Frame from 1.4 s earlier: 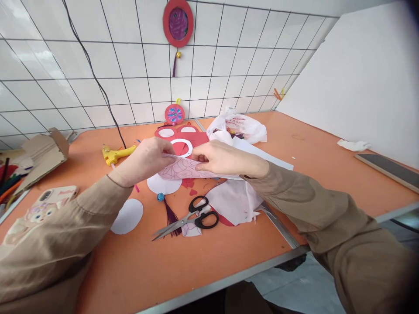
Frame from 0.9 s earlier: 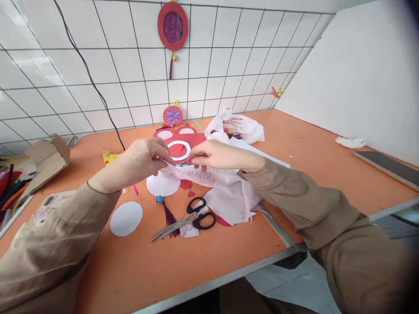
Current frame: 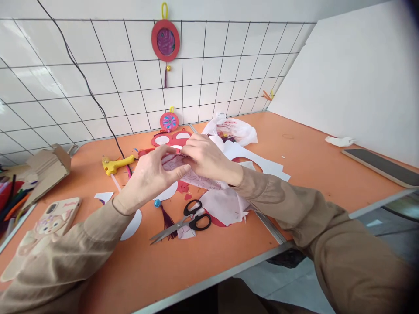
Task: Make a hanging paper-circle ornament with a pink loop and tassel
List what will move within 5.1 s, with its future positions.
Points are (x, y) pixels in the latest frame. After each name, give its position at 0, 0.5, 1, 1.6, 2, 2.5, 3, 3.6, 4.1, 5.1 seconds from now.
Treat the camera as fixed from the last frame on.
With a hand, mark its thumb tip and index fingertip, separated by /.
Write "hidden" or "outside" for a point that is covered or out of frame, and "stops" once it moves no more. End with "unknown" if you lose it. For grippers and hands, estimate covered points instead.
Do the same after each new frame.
pale pink floral-print fabric: (215, 186) (211, 186) (204, 186) (208, 175) (208, 167) (188, 166) (191, 138) (201, 115) (206, 154) (209, 174)
left hand: (185, 166)/(178, 159) (161, 181)/(157, 180) (170, 184)/(163, 184) (167, 164)/(161, 173) (160, 154)/(162, 156) (139, 144)/(140, 138) (128, 96)/(131, 88) (142, 52)/(140, 44) (164, 141)/(164, 136) unknown
right hand: (183, 156)/(183, 161) (199, 168)/(198, 167) (190, 164)/(196, 168) (201, 146)/(202, 151) (199, 135)/(201, 141) (211, 167)/(205, 167) unknown

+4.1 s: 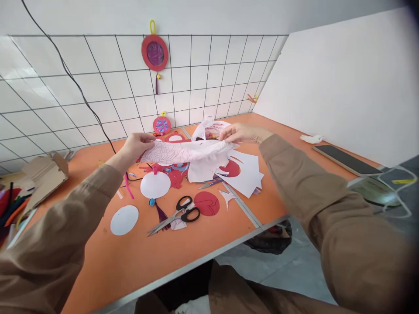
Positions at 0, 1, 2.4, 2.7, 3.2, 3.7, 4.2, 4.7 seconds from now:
pale pink floral-print fabric: (195, 155) (196, 173) (191, 183) (190, 178) (181, 144) (196, 135) (198, 159) (198, 153)
right hand: (224, 142)/(221, 141) (180, 155)/(169, 153) unknown

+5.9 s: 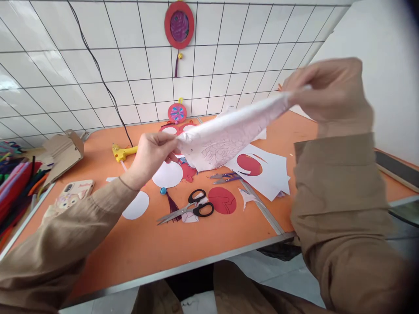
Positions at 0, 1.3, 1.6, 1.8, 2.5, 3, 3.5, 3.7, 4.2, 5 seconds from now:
pale pink floral-print fabric: (226, 135) (219, 188) (234, 197) (222, 180) (218, 154) (218, 128) (221, 140) (220, 140) (215, 148) (204, 161)
left hand: (181, 144)/(183, 148) (187, 178)/(184, 184) (184, 174)/(183, 178) (178, 163)/(179, 162) (179, 137)/(175, 142) (182, 140)/(181, 139) (197, 155)/(188, 164) (195, 158)/(186, 168) (191, 152)/(180, 160) (189, 147)/(184, 153)
right hand: (282, 95)/(289, 98) (185, 170)/(179, 174) (190, 192)/(197, 181) (216, 175)/(218, 178) (237, 143)/(236, 146) (253, 69)/(252, 71) (224, 91)/(227, 89) (224, 95)/(225, 91) (217, 110)/(212, 102) (184, 140)/(174, 139)

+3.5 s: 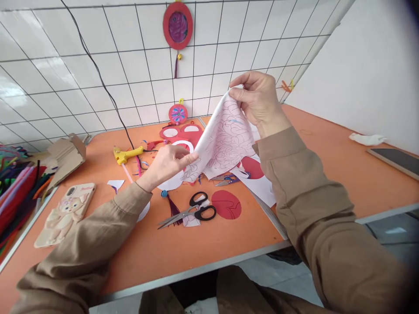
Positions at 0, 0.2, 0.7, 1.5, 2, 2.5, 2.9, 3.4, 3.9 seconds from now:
pale pink floral-print fabric: (223, 141) (222, 140) (217, 149) (205, 162) (202, 160) (220, 151) (209, 148) stops
left hand: (198, 157)/(189, 166) (196, 160)/(187, 170) (192, 154)/(181, 162) (189, 148)/(185, 155) (182, 127)/(186, 124) (196, 141)/(198, 130) (194, 129)/(192, 139) (193, 134)/(193, 138) (191, 130)/(190, 137)
right hand: (225, 90)/(228, 88) (225, 94)/(227, 90) (218, 110)/(213, 102) (184, 142)/(174, 141) (191, 147)/(180, 125) (197, 131)/(195, 133) (204, 141)/(222, 140) (203, 139)/(213, 140) (200, 138)/(206, 142)

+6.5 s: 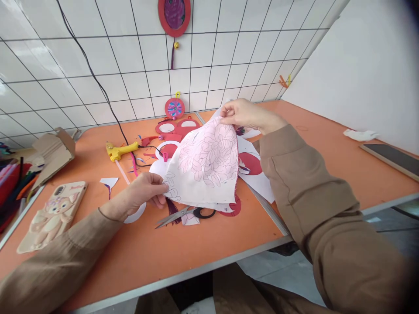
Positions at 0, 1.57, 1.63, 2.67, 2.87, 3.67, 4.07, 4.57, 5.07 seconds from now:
pale pink floral-print fabric: (206, 164) (201, 158) (201, 159) (205, 147) (204, 151) (198, 166) (201, 145) (229, 122) (217, 121)
right hand: (227, 120)/(224, 120) (205, 129)/(217, 135) (204, 129)/(220, 134) (209, 100)/(207, 110) (208, 104)/(211, 115) (202, 124)/(211, 134) (212, 95)/(219, 107) (251, 57)/(259, 67) (244, 48)/(257, 69)

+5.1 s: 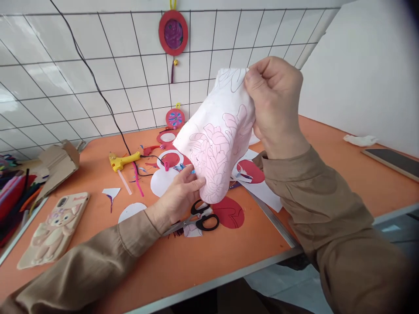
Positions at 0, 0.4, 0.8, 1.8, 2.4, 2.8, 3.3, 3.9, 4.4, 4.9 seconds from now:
pale pink floral-print fabric: (216, 133) (222, 142) (219, 179) (199, 187) stops
left hand: (212, 179)/(208, 164) (198, 176)/(191, 164) (189, 161)/(188, 163) (153, 177)/(155, 180) (154, 177)/(157, 176) (165, 188)/(160, 193) (165, 189)/(159, 194) (161, 175)/(159, 191) (167, 187)/(161, 194) (170, 183)/(164, 191)
right hand: (237, 69)/(250, 86) (228, 95)/(236, 100) (198, 156)/(203, 161) (177, 170)/(180, 174) (177, 170)/(181, 173) (177, 171)/(180, 173) (178, 171)/(180, 173) (178, 171)/(181, 173) (179, 168)/(179, 172) (180, 164)/(180, 169)

